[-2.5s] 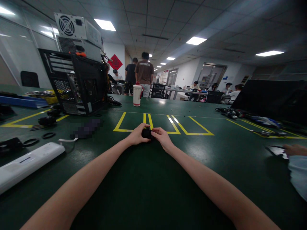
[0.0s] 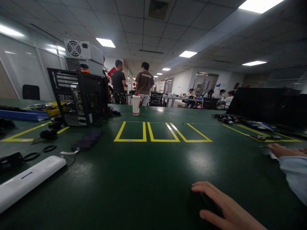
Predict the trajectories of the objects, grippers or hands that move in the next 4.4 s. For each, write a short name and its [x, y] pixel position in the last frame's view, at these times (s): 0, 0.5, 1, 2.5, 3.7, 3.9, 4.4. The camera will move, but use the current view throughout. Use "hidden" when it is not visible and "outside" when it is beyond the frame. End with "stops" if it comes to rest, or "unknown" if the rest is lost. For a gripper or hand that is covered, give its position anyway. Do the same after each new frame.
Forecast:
small round black part: hidden hidden [107, 161] [150, 141] [151, 143] stops

